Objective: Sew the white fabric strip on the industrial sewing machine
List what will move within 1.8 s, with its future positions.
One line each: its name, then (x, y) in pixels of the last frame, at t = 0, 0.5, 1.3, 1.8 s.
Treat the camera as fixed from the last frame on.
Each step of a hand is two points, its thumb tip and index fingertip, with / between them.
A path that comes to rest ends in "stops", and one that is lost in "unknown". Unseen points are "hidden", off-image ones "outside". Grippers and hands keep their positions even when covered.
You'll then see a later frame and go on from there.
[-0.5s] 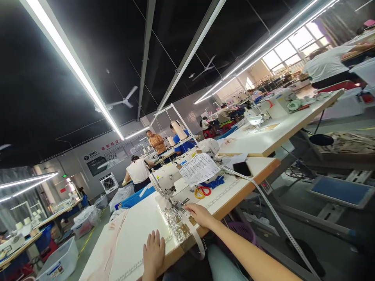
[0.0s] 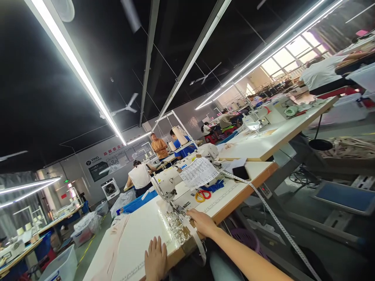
left hand: (159, 255)/(163, 243) (159, 253)/(159, 242) (158, 249)/(157, 240) (157, 252)/(155, 243)

